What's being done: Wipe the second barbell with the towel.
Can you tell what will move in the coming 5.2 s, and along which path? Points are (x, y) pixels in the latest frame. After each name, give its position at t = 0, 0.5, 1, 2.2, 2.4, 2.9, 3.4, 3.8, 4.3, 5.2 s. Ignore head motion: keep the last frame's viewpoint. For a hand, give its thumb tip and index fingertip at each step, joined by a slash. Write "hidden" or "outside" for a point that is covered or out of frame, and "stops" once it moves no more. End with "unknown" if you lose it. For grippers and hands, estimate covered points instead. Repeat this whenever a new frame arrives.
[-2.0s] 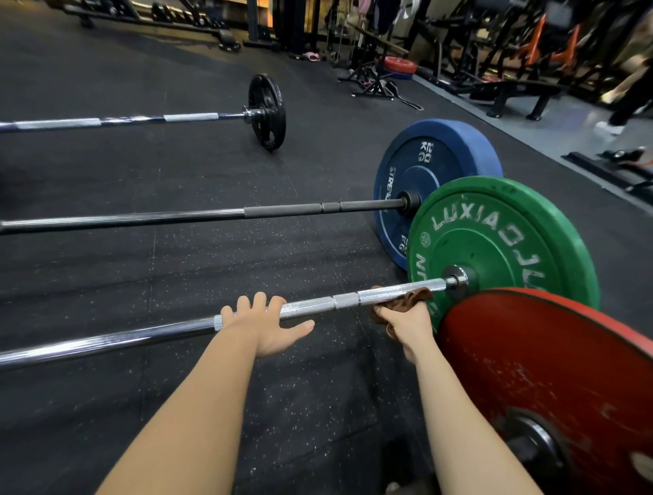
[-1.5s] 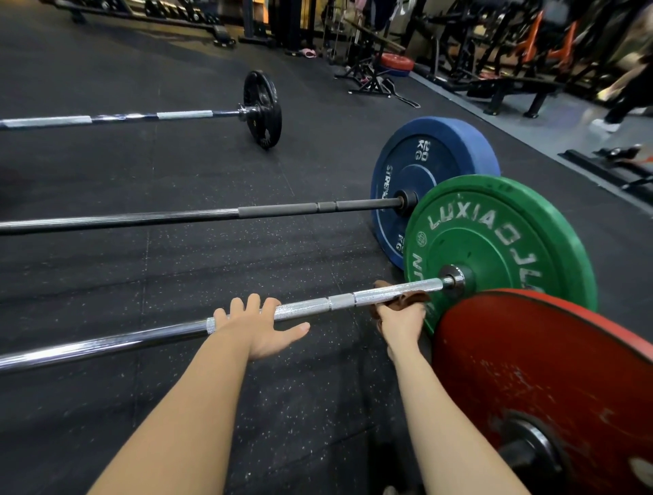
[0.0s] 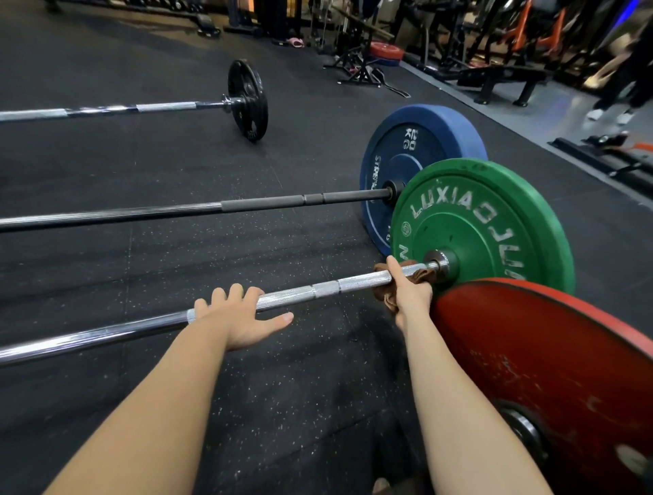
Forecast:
brown towel: (396, 287) (390, 289) (353, 317) (406, 284) (404, 277) (414, 294) (417, 267) (418, 265) (370, 278) (399, 267)
left hand: (290, 314)/(261, 294) (291, 315)/(261, 294) (292, 307)/(260, 295) (287, 306)/(261, 295) (288, 305)/(262, 295) (290, 307)/(263, 295) (289, 310)/(262, 293) (287, 312)/(262, 292) (243, 315)/(255, 293) (245, 320)/(256, 293)
right hand: (388, 258)/(399, 275) (408, 256)/(409, 277) (383, 293)/(362, 312) (423, 268)/(406, 272) (414, 264)/(409, 274) (419, 265)/(428, 267) (404, 271)/(407, 277) (406, 272)/(416, 273) (371, 278)/(372, 277) (395, 272)/(414, 272)

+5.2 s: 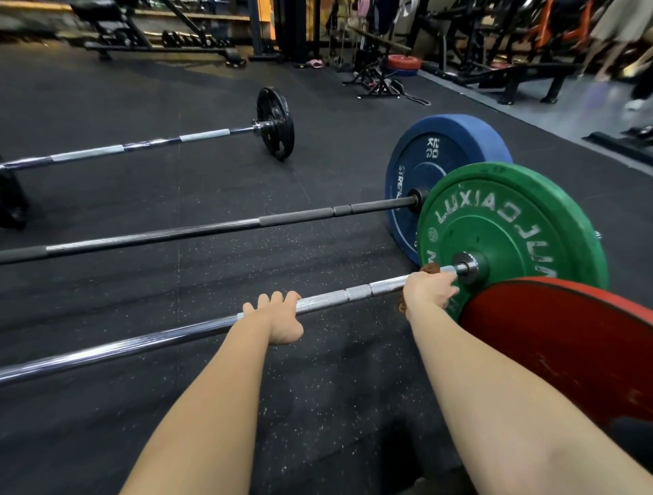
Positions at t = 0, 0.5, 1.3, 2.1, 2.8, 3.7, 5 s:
brown towel: (428, 272) (381, 279) (363, 281) (354, 284) (314, 300) (353, 299) (321, 309)
left hand: (287, 324)/(295, 300) (285, 329)/(292, 301) (282, 328)/(293, 300) (279, 326)/(274, 284) (226, 357)/(216, 320) (227, 360)/(217, 322) (218, 361)/(214, 325)
right hand: (425, 277)/(444, 277) (382, 284)/(390, 284) (360, 288)/(369, 287) (350, 294)/(361, 287) (315, 306)/(323, 302) (360, 304)/(368, 298) (324, 313)/(331, 310)

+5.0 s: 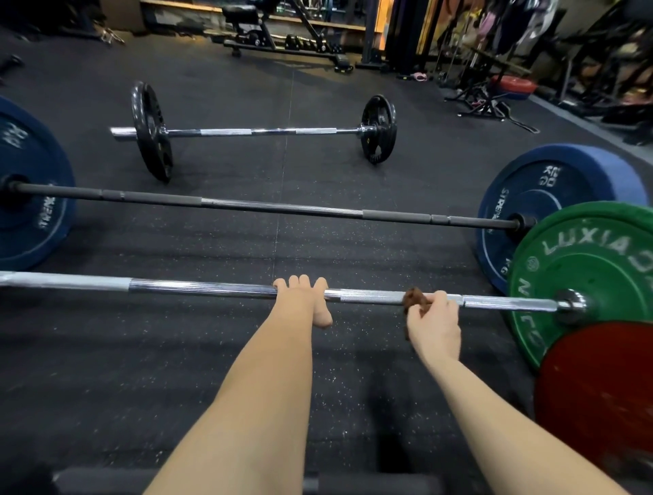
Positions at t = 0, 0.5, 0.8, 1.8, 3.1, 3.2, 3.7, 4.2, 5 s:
brown towel: (415, 301) (400, 296) (333, 293) (341, 315) (296, 310) (304, 307) (298, 304) (331, 302) (281, 301)
left hand: (319, 320)/(317, 291) (312, 317)/(316, 291) (316, 315)/(316, 287) (363, 354)/(330, 274) (310, 313)/(279, 308) (319, 311)/(288, 308) (314, 313)/(280, 304) (340, 307)/(319, 303) (287, 307)/(257, 286)
right hand: (418, 306)/(424, 304) (405, 302)/(417, 302) (337, 298)/(344, 297) (335, 271)/(315, 297) (369, 326)/(373, 296) (368, 326)/(372, 294) (368, 324)/(373, 293) (365, 323)/(373, 294) (321, 310)/(334, 289)

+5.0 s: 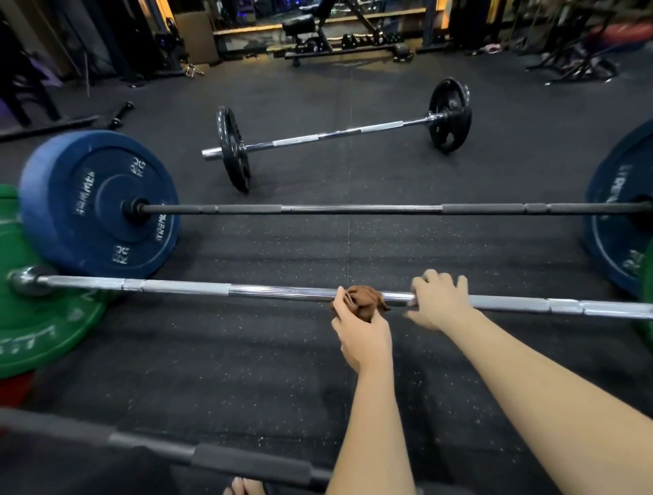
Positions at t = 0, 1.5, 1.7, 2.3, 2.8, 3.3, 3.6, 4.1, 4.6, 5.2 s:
brown towel: (364, 302) (331, 304) (297, 302) (277, 305) (282, 311) (257, 307) (283, 309) (270, 306) (243, 305) (227, 305)
left hand: (371, 307)/(340, 287) (337, 314)/(322, 304) (301, 310)/(285, 301) (279, 314)/(263, 305) (290, 320)/(271, 310) (265, 312)/(247, 306) (292, 315)/(272, 307) (277, 313)/(258, 305) (253, 316)/(232, 303) (235, 318)/(216, 304)
right hand: (405, 310)/(416, 289) (370, 324)/(388, 297) (373, 323)/(388, 298) (380, 327)/(391, 307) (384, 321)/(387, 316) (311, 326)/(325, 308) (316, 321)/(321, 306) (314, 324)/(314, 294) stops

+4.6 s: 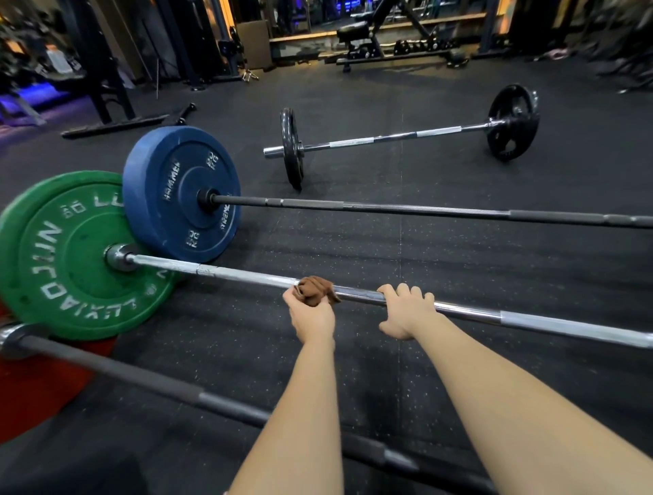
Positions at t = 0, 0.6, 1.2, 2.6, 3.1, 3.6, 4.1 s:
brown towel: (314, 291) (300, 289) (300, 284) (281, 289) (291, 292) (280, 289) (261, 283)
left hand: (322, 302)/(305, 287) (306, 302)/(291, 287) (305, 301)/(287, 282) (289, 293)/(268, 286) (293, 304)/(284, 288) (284, 298)/(268, 286) (268, 292)/(252, 281)
right hand: (383, 321)/(383, 287) (380, 318)/(382, 287) (377, 309)/(388, 294) (316, 319)/(350, 295) (326, 292)/(326, 288) (322, 293)/(328, 290) (319, 292)/(328, 290)

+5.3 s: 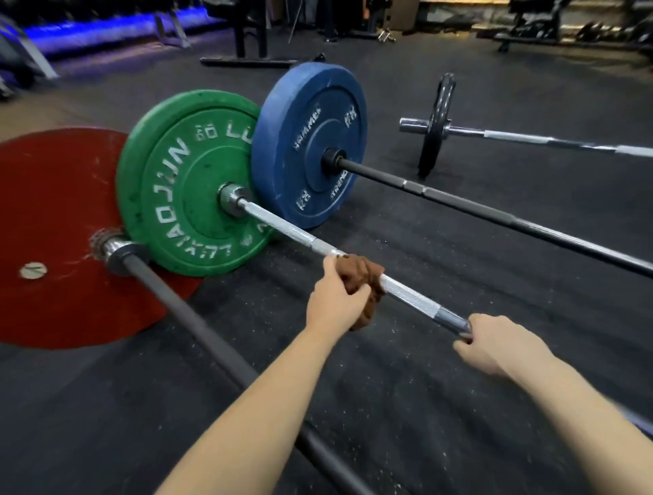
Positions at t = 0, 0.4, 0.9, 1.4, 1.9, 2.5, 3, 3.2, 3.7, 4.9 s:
brown towel: (360, 281) (364, 277) (330, 260) (347, 276) (282, 236) (294, 248) (298, 250) (278, 242) (298, 247) (278, 237)
left hand: (366, 285)/(346, 260) (367, 292)/(352, 272) (331, 276)/(322, 251) (351, 290)/(340, 270) (286, 258)/(274, 239) (302, 243)/(282, 240) (313, 249)/(294, 246) (290, 241)/(272, 235) (311, 246)/(291, 239) (293, 233)/(273, 231)
right hand: (456, 335)/(471, 336) (385, 304)/(399, 287) (390, 296)/(404, 298) (393, 303)/(405, 304) (395, 306)/(407, 310) (394, 307)/(405, 310) (393, 307)/(405, 309) (394, 308)/(406, 310) (394, 306)/(404, 308) (393, 302)/(403, 305)

